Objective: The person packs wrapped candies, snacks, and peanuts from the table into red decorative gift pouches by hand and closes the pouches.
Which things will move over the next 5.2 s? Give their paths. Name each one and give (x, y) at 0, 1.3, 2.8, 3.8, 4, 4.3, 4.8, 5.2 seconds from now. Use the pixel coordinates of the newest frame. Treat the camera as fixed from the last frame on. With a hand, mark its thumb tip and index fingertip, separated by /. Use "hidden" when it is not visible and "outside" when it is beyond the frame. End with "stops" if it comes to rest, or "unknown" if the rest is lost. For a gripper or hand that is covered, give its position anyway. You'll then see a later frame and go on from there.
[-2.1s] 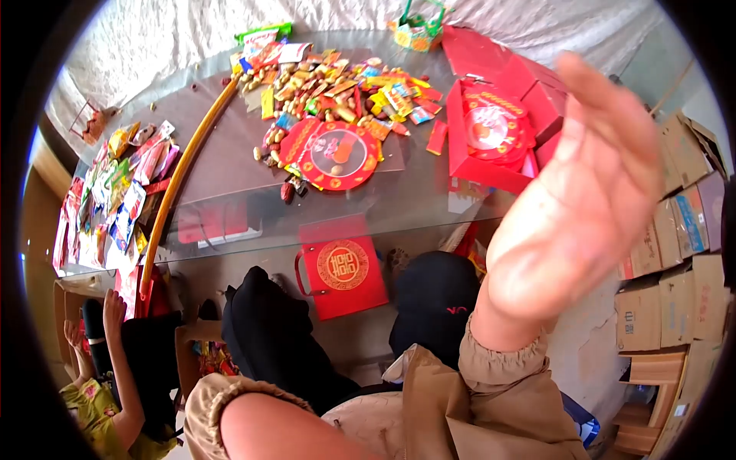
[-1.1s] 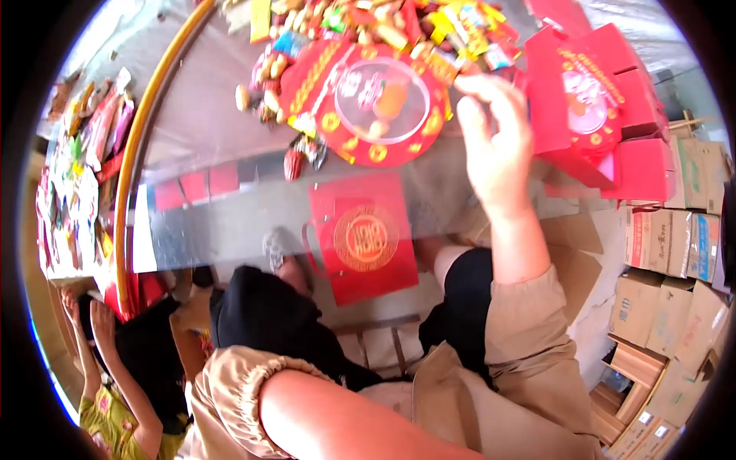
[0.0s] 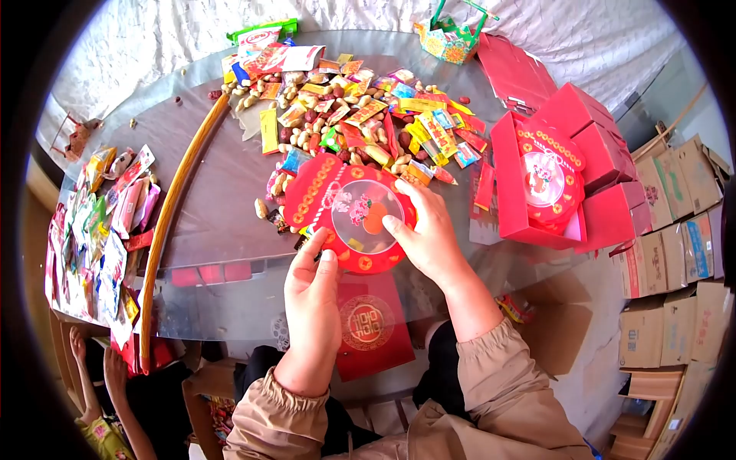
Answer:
red gift pouch with clear window: (351, 215) (367, 294) (365, 250) (349, 233) (346, 254) (332, 267) (374, 337) (388, 347)
left hand: (328, 252)/(328, 229) (349, 272)/(347, 259) (323, 254)/(312, 247) (291, 264)/(237, 226) (284, 266)/(259, 246) (238, 251)/(255, 239) (375, 364)/(390, 316) (399, 389)/(415, 336)
right hand: (386, 219)/(403, 182) (381, 259)/(380, 226) (421, 230)/(421, 210) (429, 250)/(406, 227) (413, 266)/(391, 245) (399, 281)/(386, 278) (406, 346)/(390, 335) (408, 352)/(407, 343)

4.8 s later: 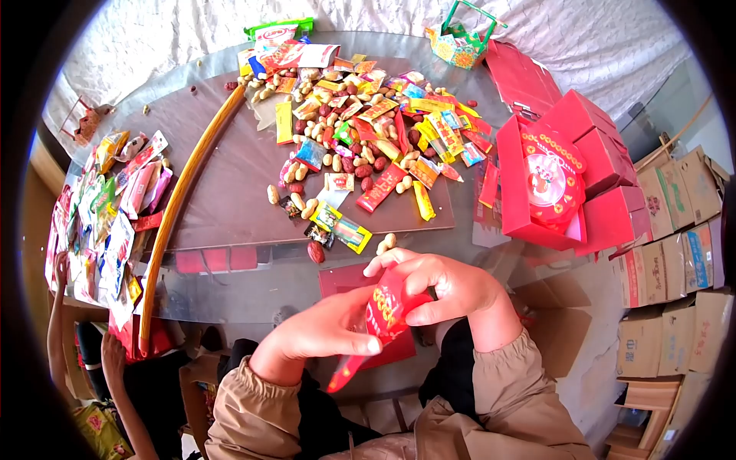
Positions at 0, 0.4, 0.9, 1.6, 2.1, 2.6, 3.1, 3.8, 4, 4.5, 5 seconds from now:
red gift pouch with clear window: (379, 320) (392, 331) (417, 371) (396, 366) (384, 355) (379, 349) (363, 331) (381, 325) (383, 319) (386, 322) (382, 317)
left hand: (382, 341)/(396, 300) (403, 371)/(419, 322) (403, 396)/(433, 349) (382, 397)/(421, 347) (370, 390)/(410, 334) (368, 386)/(410, 327) (362, 369)/(391, 309) (382, 358)/(404, 298) (382, 356)/(407, 292) (385, 365)/(414, 291) (382, 354)/(406, 286)
right hand: (412, 327)/(396, 316) (414, 333)/(412, 325) (391, 251)/(391, 243) (371, 195)/(371, 177) (354, 200)/(359, 168) (355, 204)/(359, 187) (348, 285)/(348, 260) (412, 264)/(370, 283) (444, 236)/(374, 258) (422, 200)/(418, 180) (417, 189)/(410, 184)

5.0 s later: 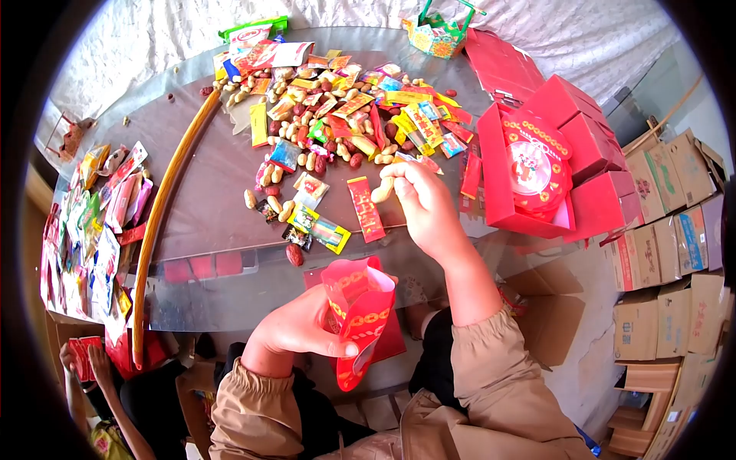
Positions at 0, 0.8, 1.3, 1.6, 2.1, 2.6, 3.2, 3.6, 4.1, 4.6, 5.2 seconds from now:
red gift pouch with clear window: (360, 320) (309, 229) (317, 237) (331, 258) (357, 319) (339, 308) (344, 317) (353, 336) (335, 324) (343, 321) (365, 300)
yellow-green snack packet: (319, 228) (319, 228) (319, 228) (319, 228) (319, 228) (319, 228) (319, 228) (319, 228) (316, 215) (346, 205) (339, 209)
long red snack packet: (366, 208) (366, 208) (366, 208) (366, 208) (366, 208) (366, 208) (366, 208) (366, 208) (366, 208) (361, 174) (355, 179)
handful of peanuts: hidden (346, 259) (354, 263) (350, 309) (354, 357) (332, 352) hidden hidden hidden hidden hidden
left hand: (360, 359)/(384, 286) (256, 238)/(279, 216) (252, 236)/(280, 218) (263, 236)/(284, 224) (323, 261)/(340, 264) (297, 283)/(358, 275) (342, 312)/(366, 268) (348, 351)/(375, 295) (331, 338)/(358, 281) (337, 322)/(358, 270) (364, 303)/(382, 254)
right hand: (391, 185)/(383, 181) (361, 228)/(368, 229) (369, 230)/(374, 236) (384, 253)/(377, 251) (356, 276)/(359, 261) (354, 245)/(364, 238) (361, 305)/(359, 284) (347, 236)/(340, 235) (335, 234)/(337, 228) (363, 209)/(367, 199) (362, 202)/(375, 165)

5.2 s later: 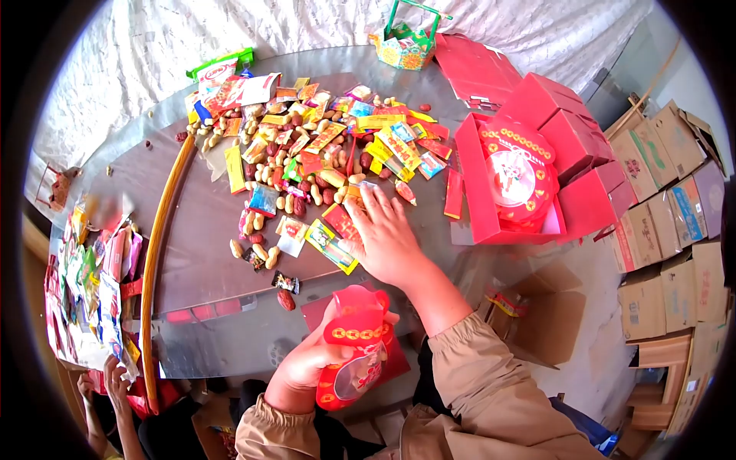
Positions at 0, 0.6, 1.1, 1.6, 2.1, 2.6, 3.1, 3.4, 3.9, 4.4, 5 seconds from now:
red gift pouch with clear window: (354, 345) (335, 318) (303, 308) (312, 319) (330, 329) (310, 335) (313, 362) (301, 321) (315, 340) (333, 367) (315, 358)
small green wrapped candy: (292, 170) (292, 170) (300, 182) (309, 195) (319, 209) (316, 240) (313, 296) (313, 323) (328, 340) hidden hidden
left hand: (351, 352)/(367, 296) (326, 325)/(361, 275) (295, 320)/(335, 261) (305, 324)/(340, 264) (325, 334)/(358, 278) (299, 338)/(328, 276) (296, 353)/(328, 313) (230, 294)/(308, 278) (267, 313)/(328, 302) (320, 374)/(364, 317) (297, 355)/(342, 312)
right hand: (344, 240)/(353, 200) (325, 220)/(321, 183) (269, 173)/(262, 142) (289, 199)/(284, 178) (330, 221)/(318, 194) (300, 266)/(305, 219) (323, 346)/(320, 314) (326, 286)/(329, 271) (329, 311)/(320, 292) (350, 240)/(342, 235) (338, 238)/(331, 229)

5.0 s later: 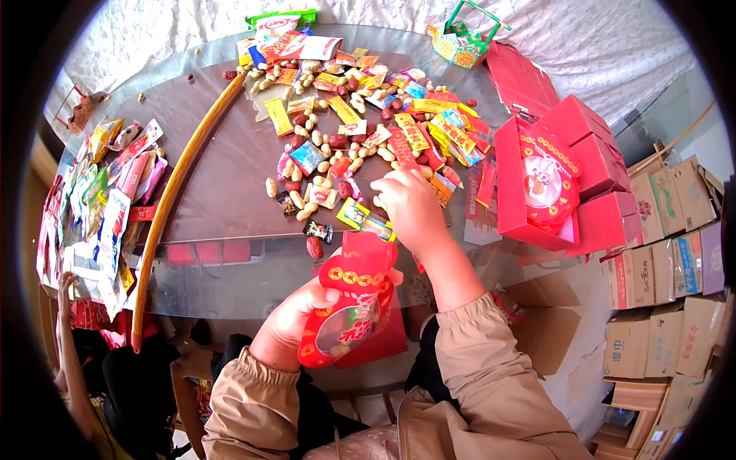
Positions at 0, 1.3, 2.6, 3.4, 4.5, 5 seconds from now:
red gift pouch with clear window: (351, 301) (350, 298) (386, 319) (355, 301) (354, 309) (365, 238)
yellow-green snack packet: (363, 220) (363, 220) (363, 220) (410, 181) (347, 324) (361, 238)
left hand: (340, 292)/(383, 262) (327, 276)/(367, 265) (380, 331)/(409, 278) (345, 284)/(394, 265) (335, 282)/(377, 269) (319, 239)/(339, 233)
right hand: (383, 195)/(378, 185) (372, 247)/(349, 238) (382, 200)/(377, 208) (419, 167)/(433, 132) (375, 286)/(355, 270) (405, 209)/(394, 214)

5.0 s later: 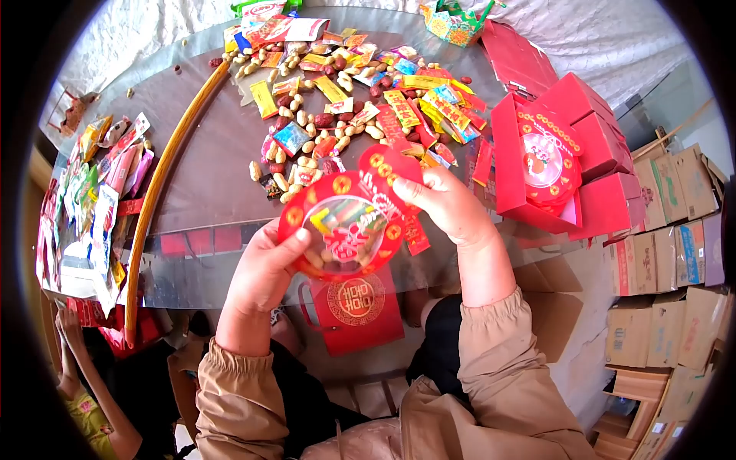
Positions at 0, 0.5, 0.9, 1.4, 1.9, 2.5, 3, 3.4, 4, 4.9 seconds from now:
red gift pouch with clear window: (348, 219) (349, 219) (351, 227) (350, 228) (311, 203) (337, 218) (342, 222) stops
long red snack packet: (415, 233) (415, 233) (415, 233) (415, 233) (407, 220) (438, 145) (438, 145) (417, 157) (423, 153) (401, 165)
left hand: (298, 221)/(321, 215) (316, 223)/(317, 219) (329, 232)/(327, 227) (331, 234)/(331, 222) (292, 216)/(292, 206) (313, 229)/(312, 216) (317, 232)/(318, 217) (321, 232)/(323, 220) (324, 234)/(325, 219) (320, 227)/(323, 219)
right hand: (391, 186)/(380, 192) (399, 188)/(390, 199) (382, 200)/(365, 198) (383, 197)/(367, 193) (397, 209)/(400, 183) (456, 134)/(455, 120) (449, 135)/(455, 116) (432, 140)/(422, 133) (434, 143)/(427, 137) (406, 158)/(409, 156)

